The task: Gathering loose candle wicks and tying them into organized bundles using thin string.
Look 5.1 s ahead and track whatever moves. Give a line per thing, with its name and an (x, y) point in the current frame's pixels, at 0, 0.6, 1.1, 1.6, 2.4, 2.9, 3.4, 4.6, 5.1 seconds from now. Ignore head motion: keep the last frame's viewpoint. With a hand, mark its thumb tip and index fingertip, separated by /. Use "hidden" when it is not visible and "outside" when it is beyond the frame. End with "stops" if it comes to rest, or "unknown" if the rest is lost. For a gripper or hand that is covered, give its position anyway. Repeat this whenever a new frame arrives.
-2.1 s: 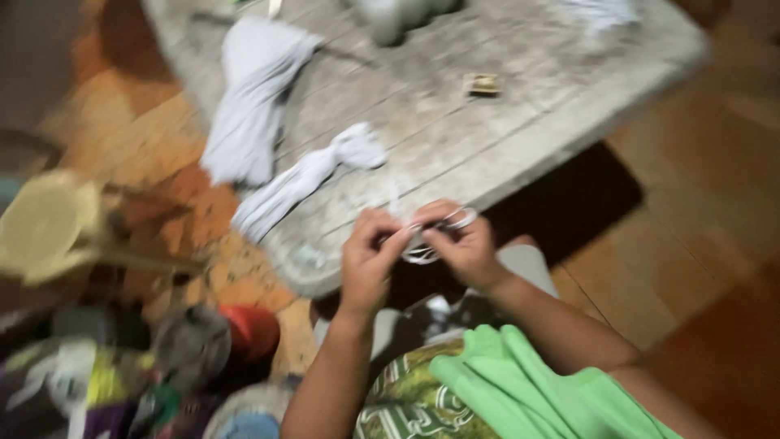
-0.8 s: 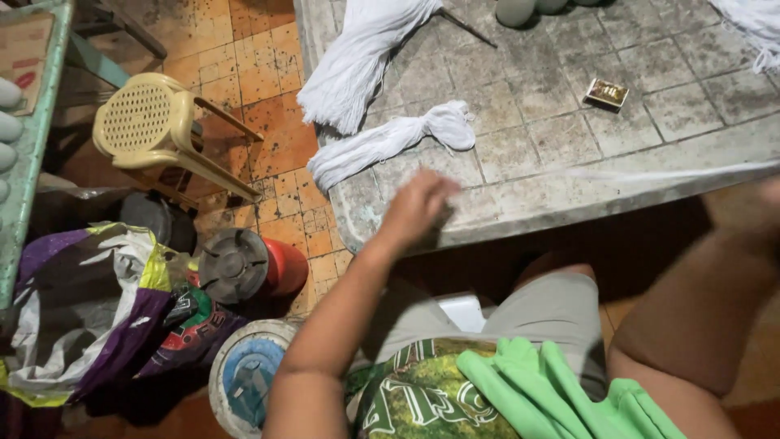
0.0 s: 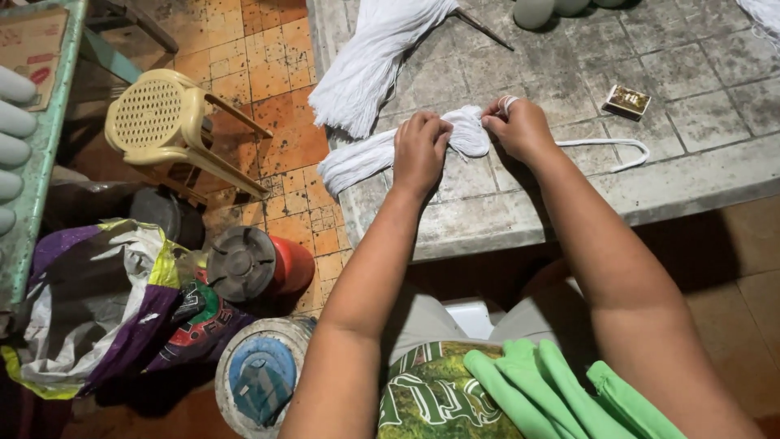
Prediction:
small looped bunch of white wicks: (585, 143) (591, 144) (591, 145) (591, 143) (596, 144) (594, 146) (623, 149) (544, 237) (759, 224)
left hand: (449, 137)/(448, 130) (449, 138)/(447, 130) (449, 138)/(447, 132) (450, 138)/(450, 131) (450, 139)/(449, 132) (451, 140)/(449, 132) (448, 139)/(448, 126) (542, 202)/(536, 193) (233, 193)/(248, 183)
right hand: (485, 122)/(486, 117) (493, 119)/(491, 122) (492, 131)/(490, 126) (491, 125)/(492, 124) (494, 126)/(498, 124) (482, 132)/(483, 130) (541, 124)/(548, 127) (555, 189)/(551, 188) (730, 161)/(712, 162)

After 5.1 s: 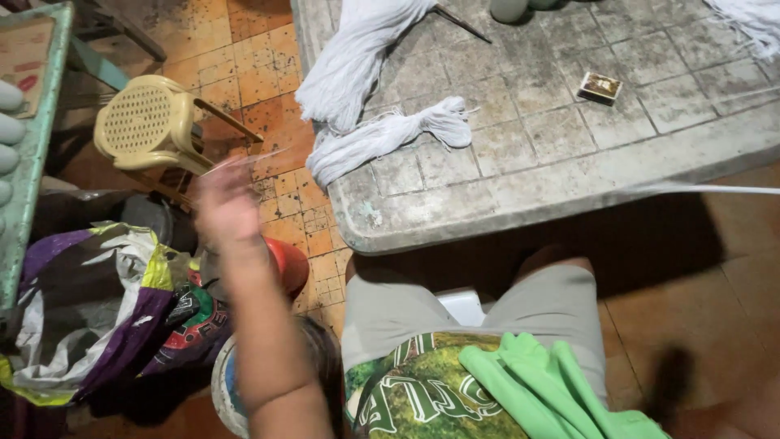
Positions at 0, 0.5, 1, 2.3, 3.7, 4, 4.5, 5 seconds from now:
small looped bunch of white wicks: (719, 189) (540, 198) (551, 171) (604, 189) (631, 204) (542, 204) (534, 196) (500, 227)
left hand: (217, 176)/(231, 167) (457, 128)/(460, 129) (464, 184)/(468, 190) (360, 180)/(358, 179) (381, 211)/(371, 195) (457, 186)/(471, 173) (486, 196)/(483, 192) (488, 185)/(487, 178)
right hand: (690, 132)/(673, 132) (518, 201)/(513, 202) (523, 172)/(522, 170) (604, 157)/(609, 169) (669, 149)/(678, 152) (513, 198)/(517, 197) (494, 194)/(495, 187) (494, 192)/(493, 190)

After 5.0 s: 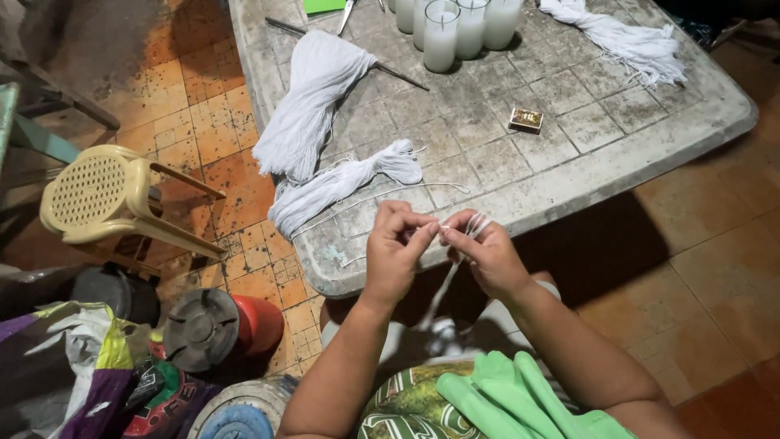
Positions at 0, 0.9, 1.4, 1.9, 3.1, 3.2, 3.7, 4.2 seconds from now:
small looped bunch of white wicks: (456, 262) (467, 250) (453, 258) (626, 211) (479, 222) (481, 242) (548, 228) (532, 238)
single white wick strand: (380, 194) (380, 194) (380, 194) (380, 194) (359, 237) (444, 208) (447, 210) (457, 208)
left hand: (436, 227)/(435, 220) (441, 231)/(438, 226) (445, 233)/(448, 228) (452, 207)/(456, 200) (442, 206)/(434, 209) (425, 211)/(415, 214) (323, 223)/(320, 222) (374, 234)/(372, 238)
right hand: (445, 231)/(445, 230) (457, 221)/(457, 226) (442, 287)/(429, 254) (724, 236)/(702, 233) (478, 188)/(475, 203) (503, 177)/(498, 193) (573, 171)/(573, 191) (575, 172)/(570, 190)

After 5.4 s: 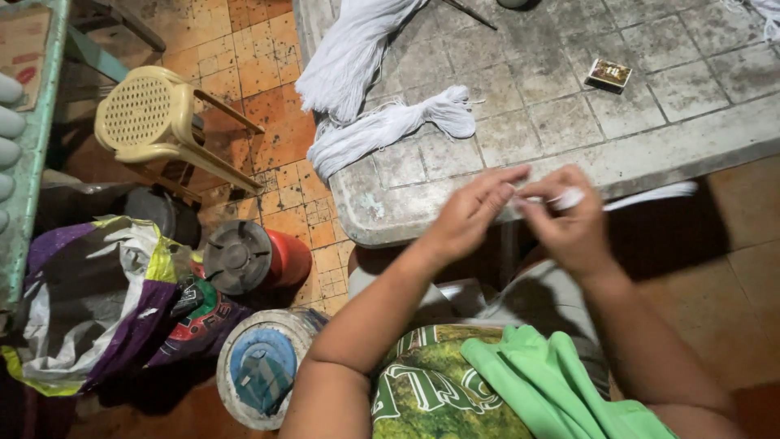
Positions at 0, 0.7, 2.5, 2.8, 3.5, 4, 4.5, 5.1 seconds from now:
small looped bunch of white wicks: (615, 202) (489, 247) (552, 179) (555, 133) (502, 86) (598, 153) (630, 188) (628, 191)
left hand: (510, 184)/(521, 166) (505, 210)/(507, 199) (508, 192)/(523, 201) (434, 111)/(437, 100) (417, 123)/(421, 107) (416, 122)/(421, 108) (486, 139)/(486, 128) (439, 155)/(433, 170)
right hand: (527, 196)/(527, 194) (486, 190)/(462, 192) (708, 95)/(624, 73) (674, 79)/(674, 54) (490, 94)/(495, 99) (649, 180)/(653, 179) (683, 226)/(684, 222) (670, 206)/(666, 205)

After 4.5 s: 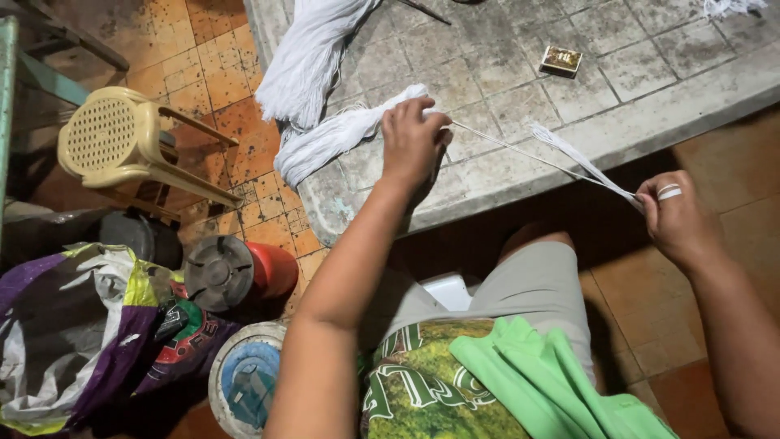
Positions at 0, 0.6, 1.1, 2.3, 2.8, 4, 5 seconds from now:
small looped bunch of white wicks: (591, 168) (588, 171) (547, 133) (497, 184) (525, 178) (503, 191) (476, 190)
left hand: (446, 133)/(445, 121) (398, 153)/(395, 168) (310, 180)/(313, 187) (342, 183)/(334, 184) (328, 184)/(318, 177) (433, 194)/(429, 168) (425, 193)/(422, 190)
right hand: (643, 200)/(644, 197) (628, 183)/(625, 181) (542, 139)/(548, 128) (383, 171)/(390, 165) (392, 161)/(396, 160) (425, 190)/(436, 160) (434, 185)/(437, 185)

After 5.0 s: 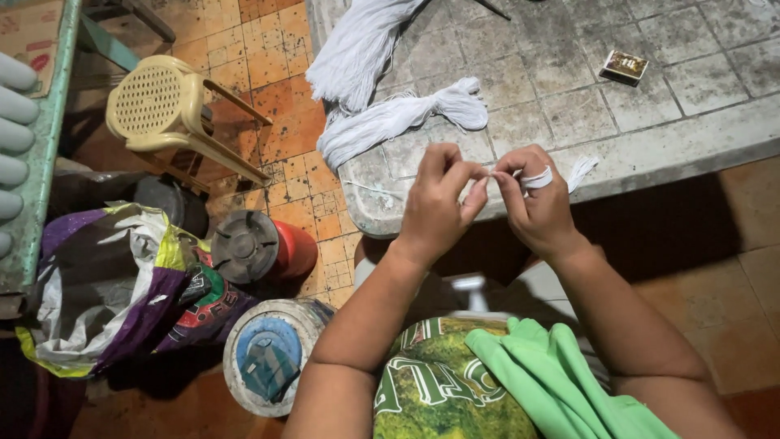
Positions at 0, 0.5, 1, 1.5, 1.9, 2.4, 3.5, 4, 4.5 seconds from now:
small looped bunch of white wicks: (539, 180) (548, 179) (522, 196) (522, 206) (596, 149) (598, 162) (573, 159) stops
left hand: (485, 178)/(482, 174) (488, 176)/(485, 170) (486, 177)/(485, 171) (500, 186)/(504, 180) (506, 165)/(518, 177) (439, 116)/(445, 109) (460, 119)/(460, 111) stops
right hand: (495, 171)/(496, 171) (500, 171)/(499, 171) (531, 152)/(526, 174) (478, 231)/(484, 208) (740, 99)/(711, 84) (503, 97)/(498, 93) (474, 117)/(475, 116) (474, 115)/(475, 97) (475, 119)/(474, 97)

